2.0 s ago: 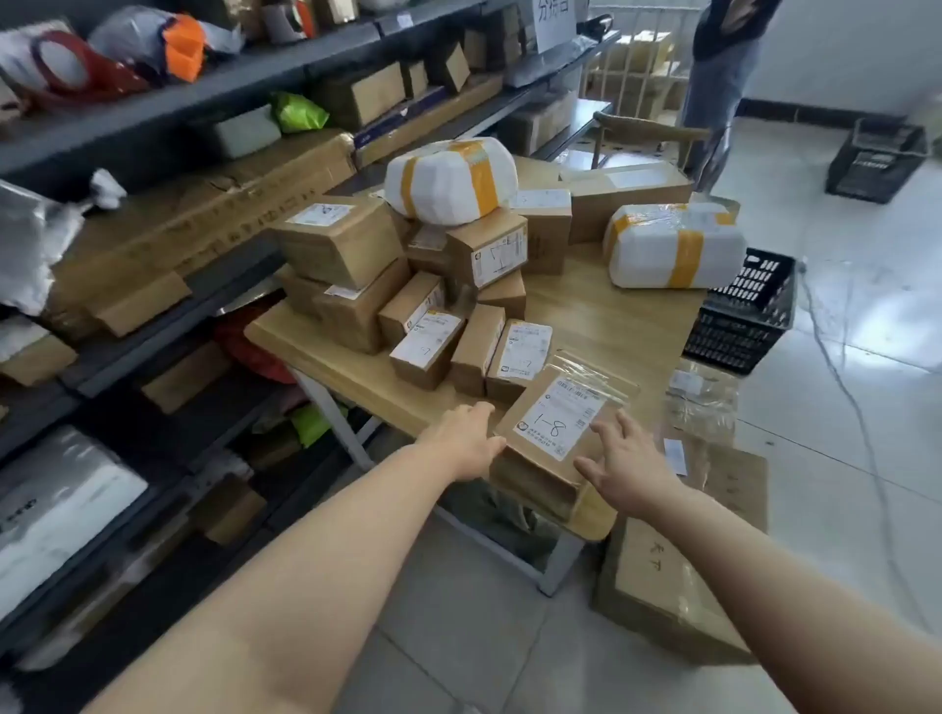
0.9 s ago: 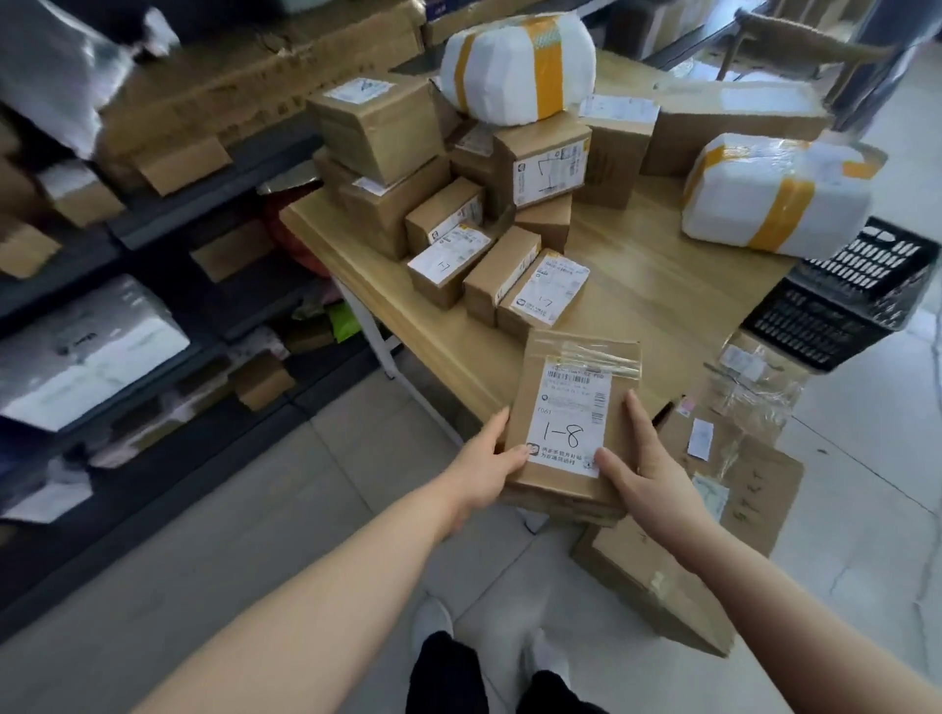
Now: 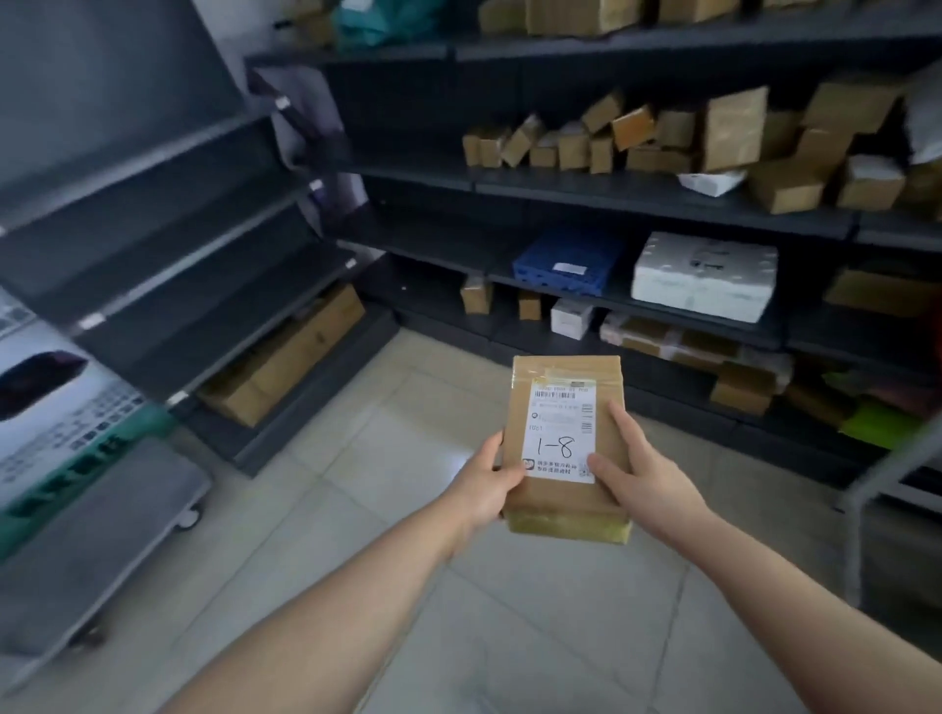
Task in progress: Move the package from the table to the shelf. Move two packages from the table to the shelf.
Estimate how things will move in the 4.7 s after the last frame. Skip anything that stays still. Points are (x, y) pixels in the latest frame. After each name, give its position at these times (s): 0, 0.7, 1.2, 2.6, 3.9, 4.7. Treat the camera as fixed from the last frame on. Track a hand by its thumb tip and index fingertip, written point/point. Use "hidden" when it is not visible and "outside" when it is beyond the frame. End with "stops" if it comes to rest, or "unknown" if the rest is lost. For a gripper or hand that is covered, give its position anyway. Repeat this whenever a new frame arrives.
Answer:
taped cardboard box marked 1-8: (565, 445) (292, 408) (244, 352) (166, 369) (174, 372) (174, 372)
left hand: (522, 466)/(516, 429) (250, 419)/(247, 404) (210, 353)/(203, 345) (147, 370)/(139, 363) (165, 349)/(167, 347) (319, 301)/(336, 297)
right hand: (592, 450)/(611, 393) (289, 389)/(292, 352) (238, 324)/(235, 303) (168, 356)/(159, 350) (196, 337)/(196, 336) (349, 307)/(367, 301)

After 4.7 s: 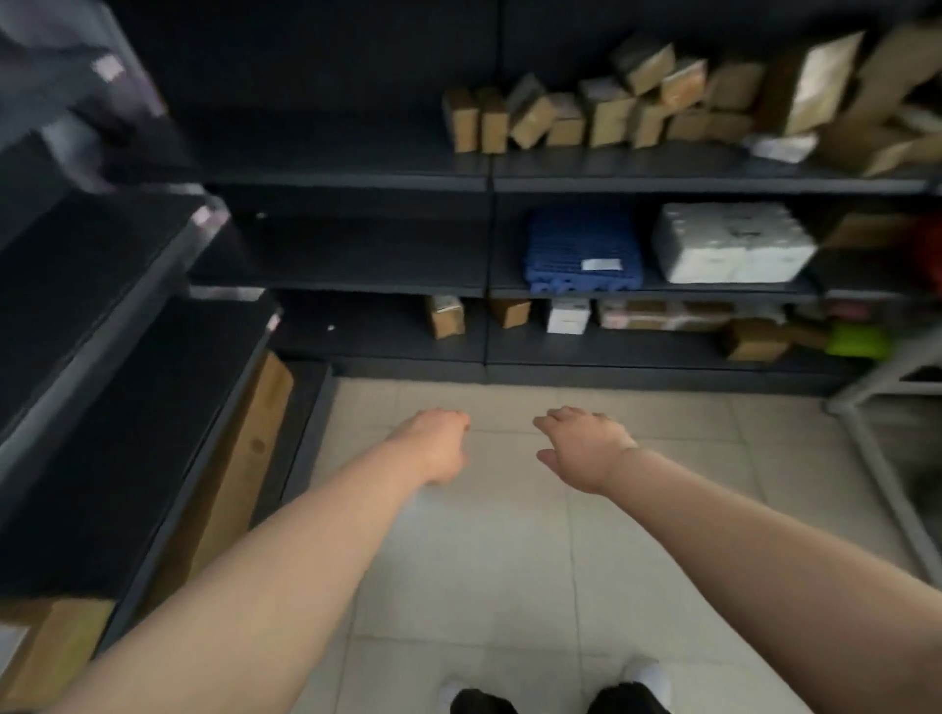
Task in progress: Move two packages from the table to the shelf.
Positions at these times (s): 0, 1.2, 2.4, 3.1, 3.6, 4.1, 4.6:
left hand: (459, 452)/(462, 427) outside outside outside outside outside outside
right hand: (539, 447)/(539, 420) outside outside outside outside outside outside

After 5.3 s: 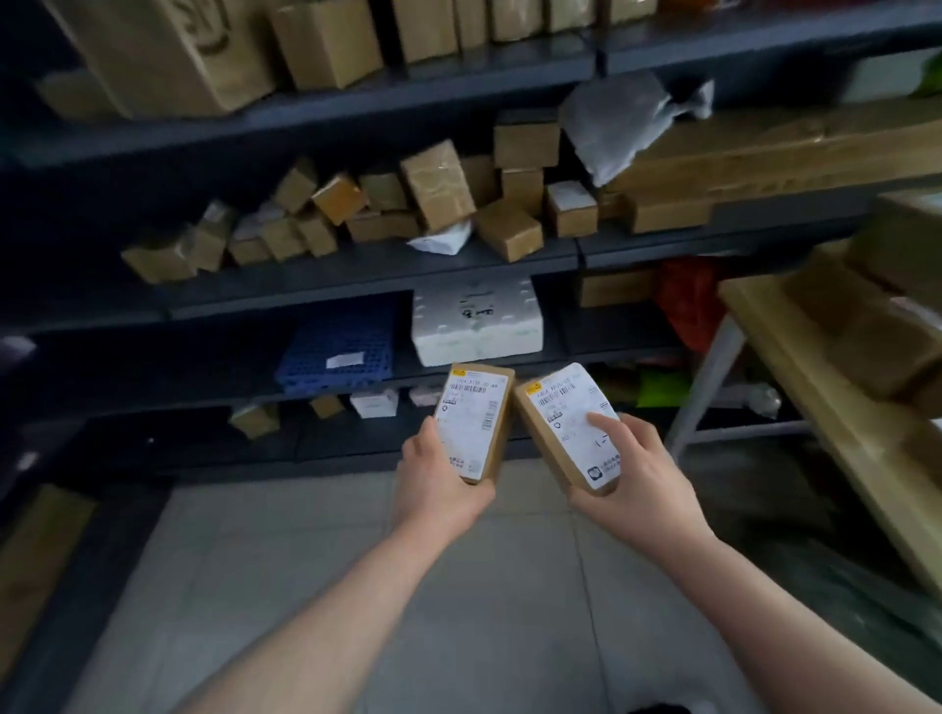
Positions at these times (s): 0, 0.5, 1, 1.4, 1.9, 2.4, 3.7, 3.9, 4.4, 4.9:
small cardboard box with white label: (474, 423) (109, 516) outside outside outside outside outside outside outside hidden
small cardboard box with wrinkled 1-7 label: (570, 427) (179, 456) outside outside outside outside outside outside outside hidden
left hand: (493, 478)/(444, 423) (140, 559)/(60, 535) outside outside outside outside outside outside outside (37, 578)/(74, 518)
right hand: (573, 492)/(591, 414) (203, 502)/(203, 423) outside outside outside outside outside outside outside (103, 593)/(158, 551)

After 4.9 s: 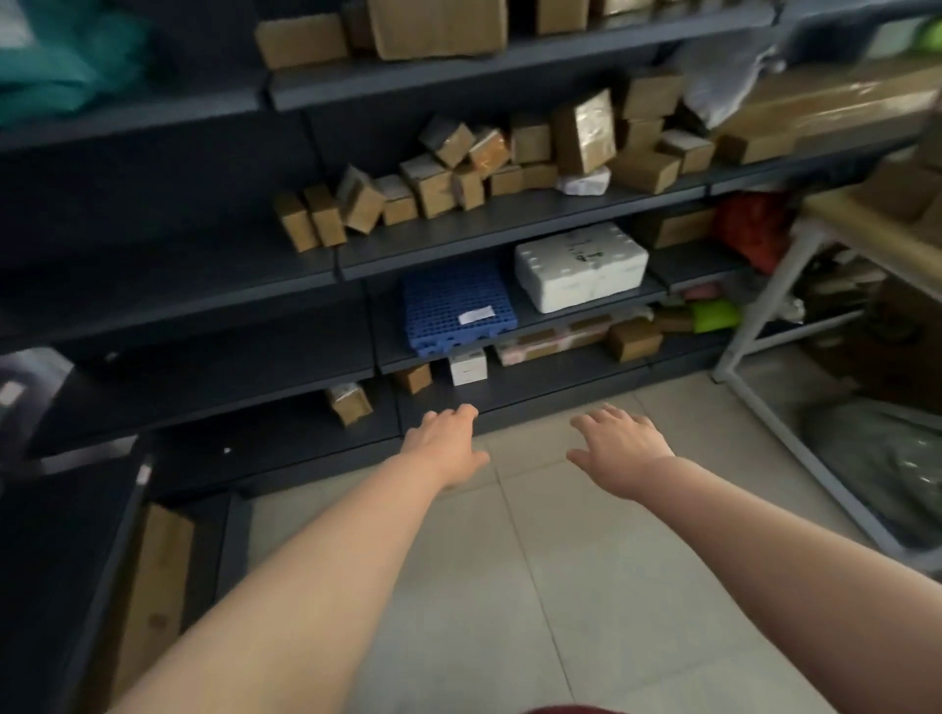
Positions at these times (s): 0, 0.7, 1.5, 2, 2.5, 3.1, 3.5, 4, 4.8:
small cardboard box marked 1-7: hidden outside outside outside outside outside outside outside (838, 275)
small cardboard box marked 1-7: hidden outside outside outside outside outside outside outside (937, 274)
left hand: (488, 451)/(474, 408) (752, 303)/(749, 290) outside outside outside outside outside outside (887, 278)/(847, 237)
right hand: (566, 445)/(574, 414) (842, 330)/(867, 327) outside outside outside outside outside outside outside

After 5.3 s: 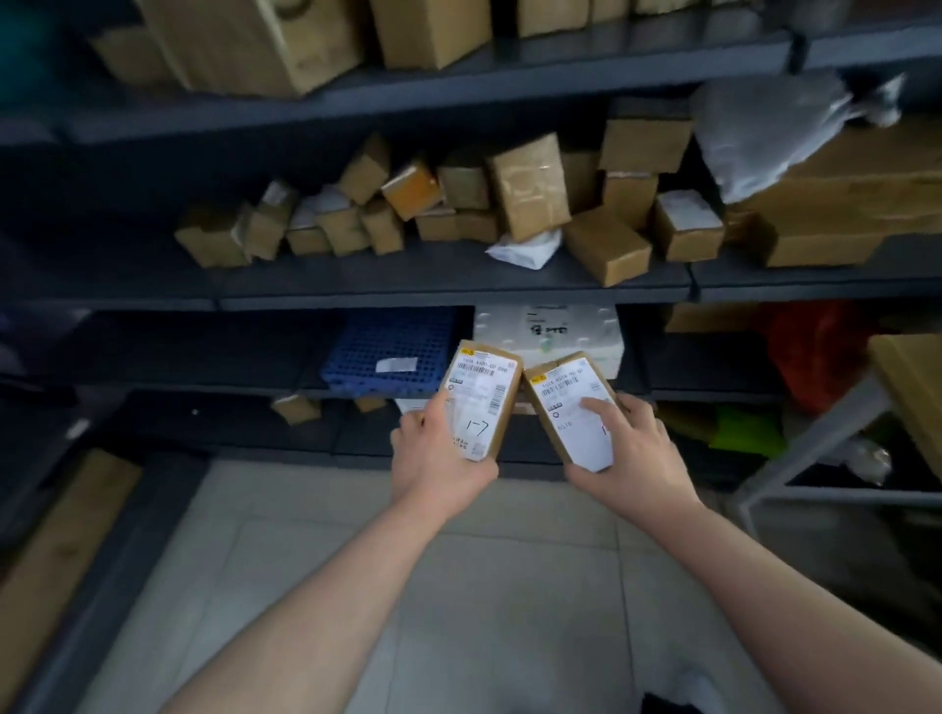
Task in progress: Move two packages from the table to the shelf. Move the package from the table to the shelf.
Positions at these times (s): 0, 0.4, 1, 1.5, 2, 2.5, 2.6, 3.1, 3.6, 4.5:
small cardboard box marked 1-7: (480, 400) (236, 427) outside outside outside outside outside outside outside outside
small cardboard box marked 1-7: (575, 411) (339, 396) (60, 421) outside outside outside outside outside outside outside
left hand: (490, 455)/(447, 386) (277, 467)/(207, 427) (13, 503)/outside outside outside outside outside outside outside outside
right hand: (567, 466)/(586, 397) (342, 442)/(351, 364) (81, 444)/(55, 402) outside outside outside outside outside outside outside

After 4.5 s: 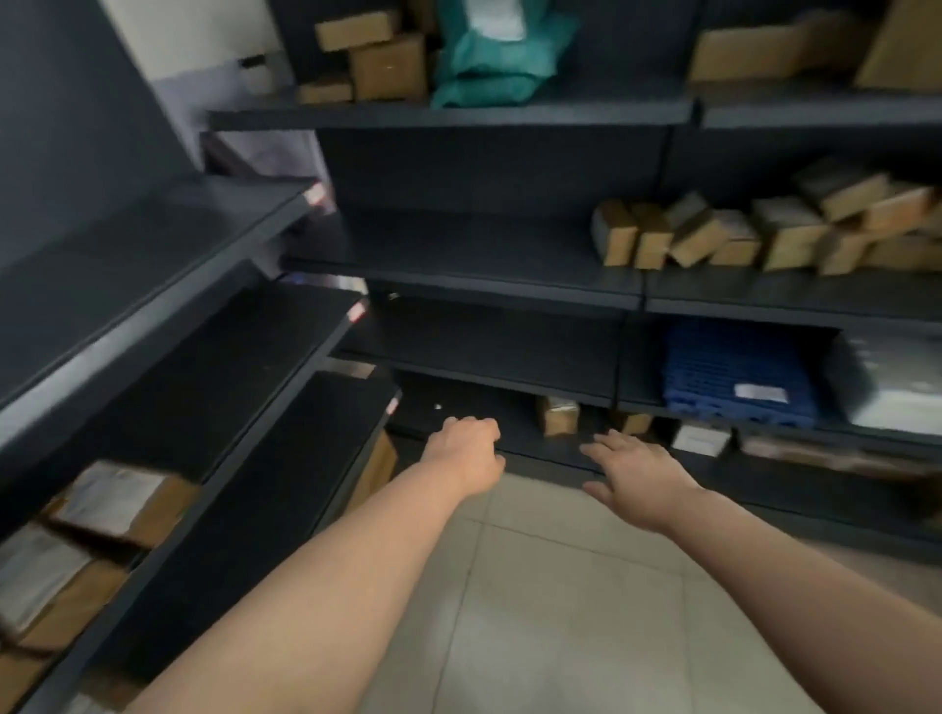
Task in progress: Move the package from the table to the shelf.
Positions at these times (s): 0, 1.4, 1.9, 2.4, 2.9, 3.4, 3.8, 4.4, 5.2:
left hand: (502, 452)/(497, 432) outside outside outside outside outside unknown
right hand: (581, 478)/(579, 435) outside outside outside outside unknown

